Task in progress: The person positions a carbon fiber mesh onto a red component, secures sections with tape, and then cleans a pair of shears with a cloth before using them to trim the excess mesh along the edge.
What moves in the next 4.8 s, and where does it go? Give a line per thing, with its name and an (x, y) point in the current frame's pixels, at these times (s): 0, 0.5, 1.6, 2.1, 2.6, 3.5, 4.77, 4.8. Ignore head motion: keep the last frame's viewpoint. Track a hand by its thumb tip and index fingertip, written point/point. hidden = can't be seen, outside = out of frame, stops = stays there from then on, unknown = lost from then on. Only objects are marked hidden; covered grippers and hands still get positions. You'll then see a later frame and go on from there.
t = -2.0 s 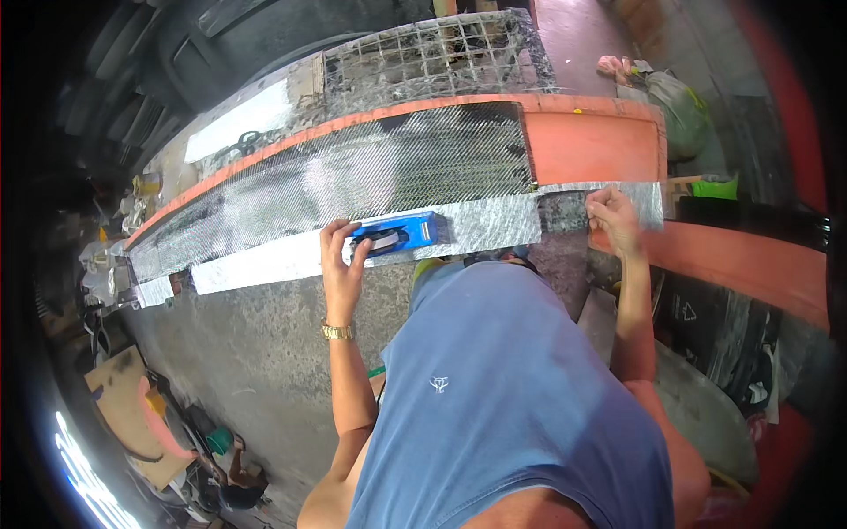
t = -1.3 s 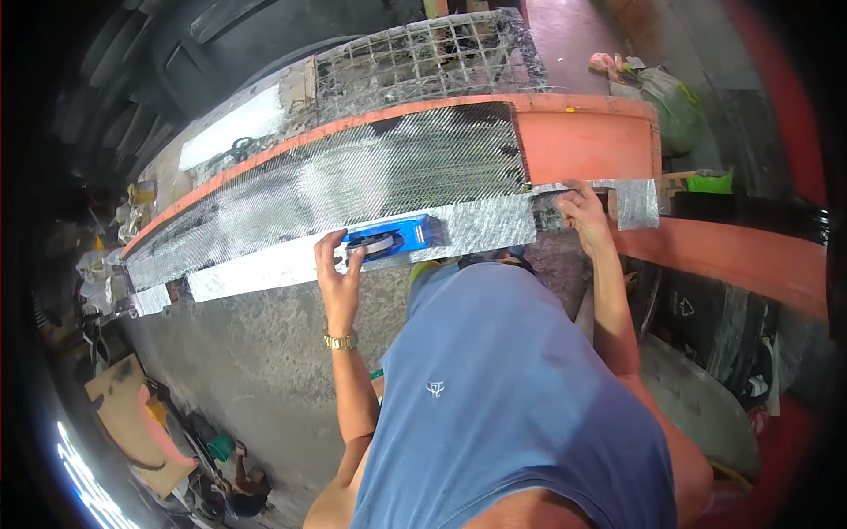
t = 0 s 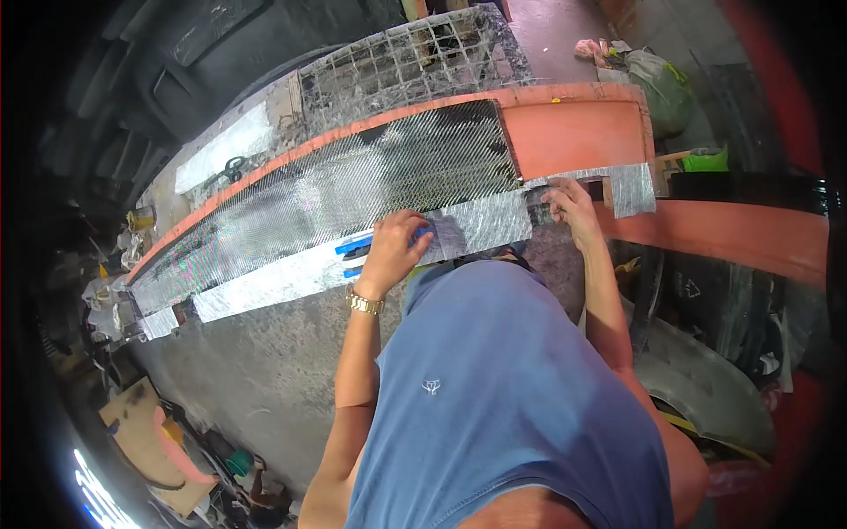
left hand: (428, 237)/(424, 222) (416, 240)/(411, 222) (423, 232)/(422, 223) (427, 234)/(424, 228) (418, 242)/(427, 228) (408, 251)/(403, 200) (413, 242)/(403, 231) (414, 242)/(406, 229)
right hand: (553, 192)/(549, 185) (548, 190)/(547, 176) (552, 164)/(553, 148) (556, 167)/(555, 149) (558, 168)/(564, 141) (584, 199)/(594, 173) (549, 194)/(549, 172) (549, 193)/(550, 171)

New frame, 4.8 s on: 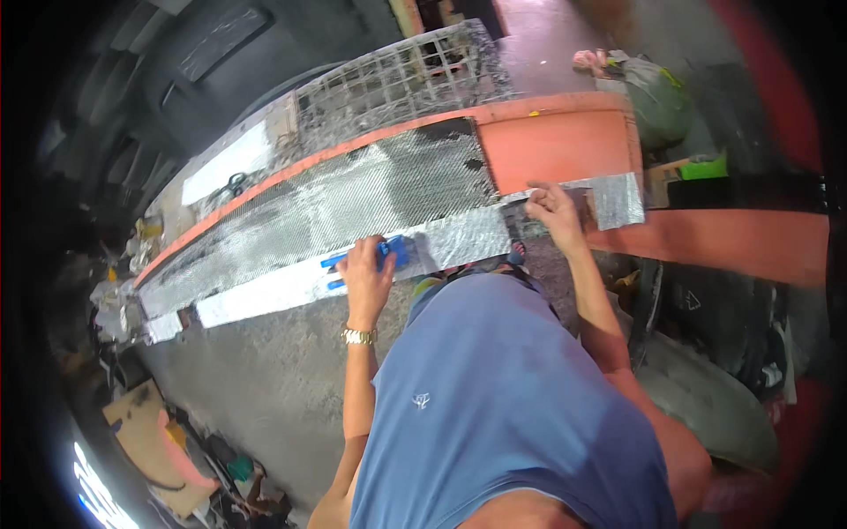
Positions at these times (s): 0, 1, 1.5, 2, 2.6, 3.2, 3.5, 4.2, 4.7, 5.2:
strip of clear tape: (467, 226) (468, 223) (468, 223) (473, 225) (473, 227) (474, 224) (468, 224) (478, 220) (455, 180) (432, 157)
left hand: (393, 257)/(385, 244) (389, 258)/(391, 247) (387, 254)/(389, 238) (371, 269)/(370, 245) (372, 265)/(371, 245) (398, 252)/(396, 248) (391, 250)/(389, 250) (403, 241)/(400, 238) (384, 241)/(383, 234) (379, 222)/(375, 218)
right hand: (528, 207)/(529, 185) (526, 202)/(524, 180) (530, 196)/(529, 176) (543, 196)/(544, 173) (547, 197)/(550, 178) (547, 205)/(551, 186) (538, 210)/(541, 190) (552, 201)/(555, 181) (522, 123)/(520, 101) (484, 97)/(482, 92)

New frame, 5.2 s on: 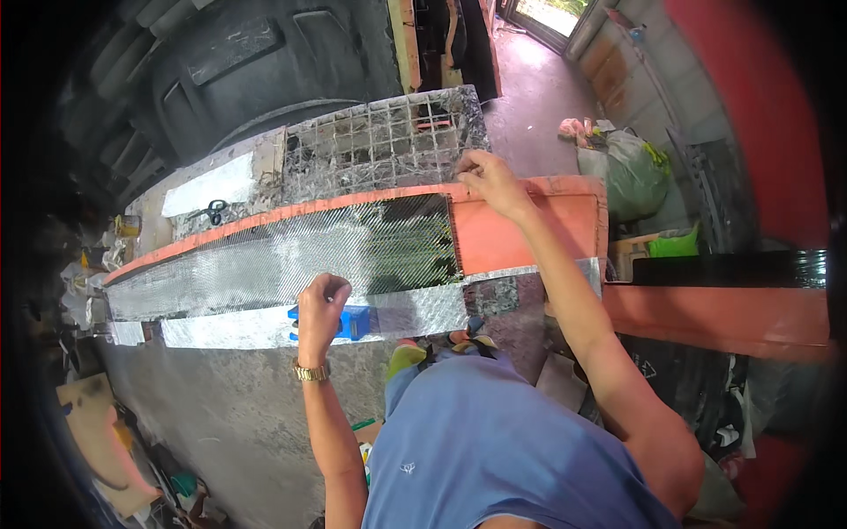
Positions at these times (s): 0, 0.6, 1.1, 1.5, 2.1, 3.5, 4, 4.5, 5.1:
strip of clear tape: (402, 233) (408, 249) stops
right hand: (461, 177)/(460, 171) (466, 197)/(466, 193) (458, 199)/(457, 197) (451, 193)/(452, 192) (454, 196)/(455, 181) (453, 199)/(454, 187) stops

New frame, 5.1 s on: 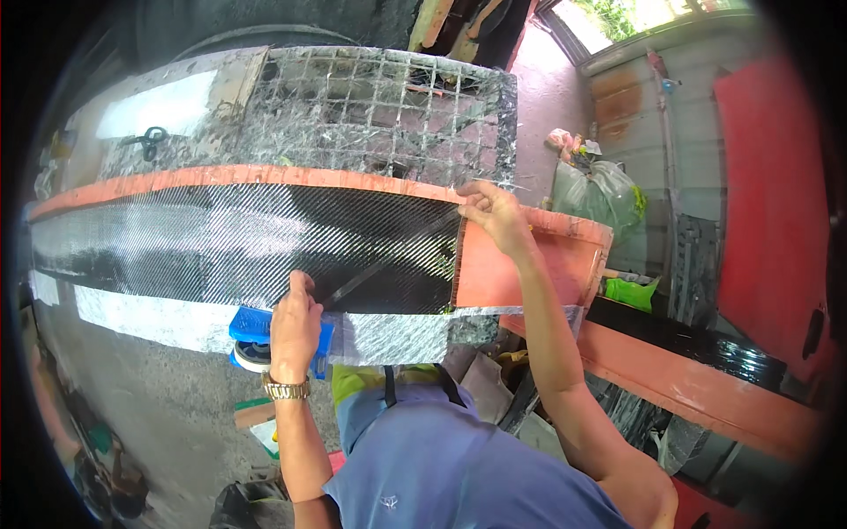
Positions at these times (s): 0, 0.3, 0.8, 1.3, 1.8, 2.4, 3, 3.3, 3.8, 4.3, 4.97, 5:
right hand: (460, 211)/(461, 195) (460, 211)/(459, 198) (461, 212)/(459, 198) (459, 211)/(461, 195) (450, 213)/(466, 189) (438, 221)/(453, 185) (444, 218)/(458, 179) (452, 220)/(460, 194) (440, 223)/(458, 206) stops

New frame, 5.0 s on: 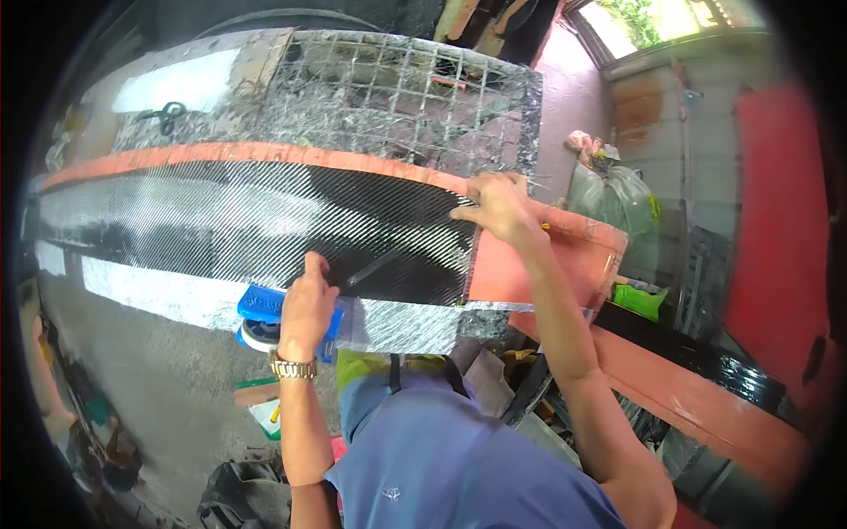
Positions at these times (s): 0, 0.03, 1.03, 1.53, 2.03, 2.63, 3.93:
left hand: (334, 291)/(323, 270) (334, 292)/(322, 270) (338, 290)/(324, 269) (339, 289)/(326, 269) (338, 288)/(327, 266) (341, 285)/(329, 263) (384, 328)/(376, 300)
right hand: (457, 218)/(477, 205) (456, 219)/(476, 205) (456, 219)/(474, 201) (457, 219)/(478, 200) (456, 218)/(479, 201) (458, 218)/(478, 199) (420, 279)/(418, 236)

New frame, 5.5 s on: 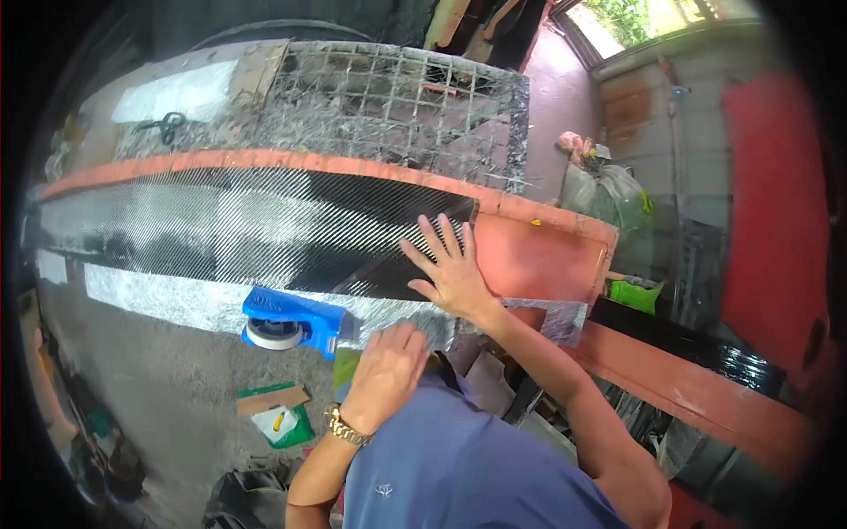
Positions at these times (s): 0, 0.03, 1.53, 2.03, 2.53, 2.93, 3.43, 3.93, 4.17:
right hand: (409, 285)/(402, 243) (417, 278)/(412, 237) (465, 213)/(475, 212) (467, 212)/(474, 209) (463, 211)/(468, 211) (469, 209)/(474, 210) (469, 206)/(473, 205) (462, 208)/(470, 208) (460, 208)/(468, 203)

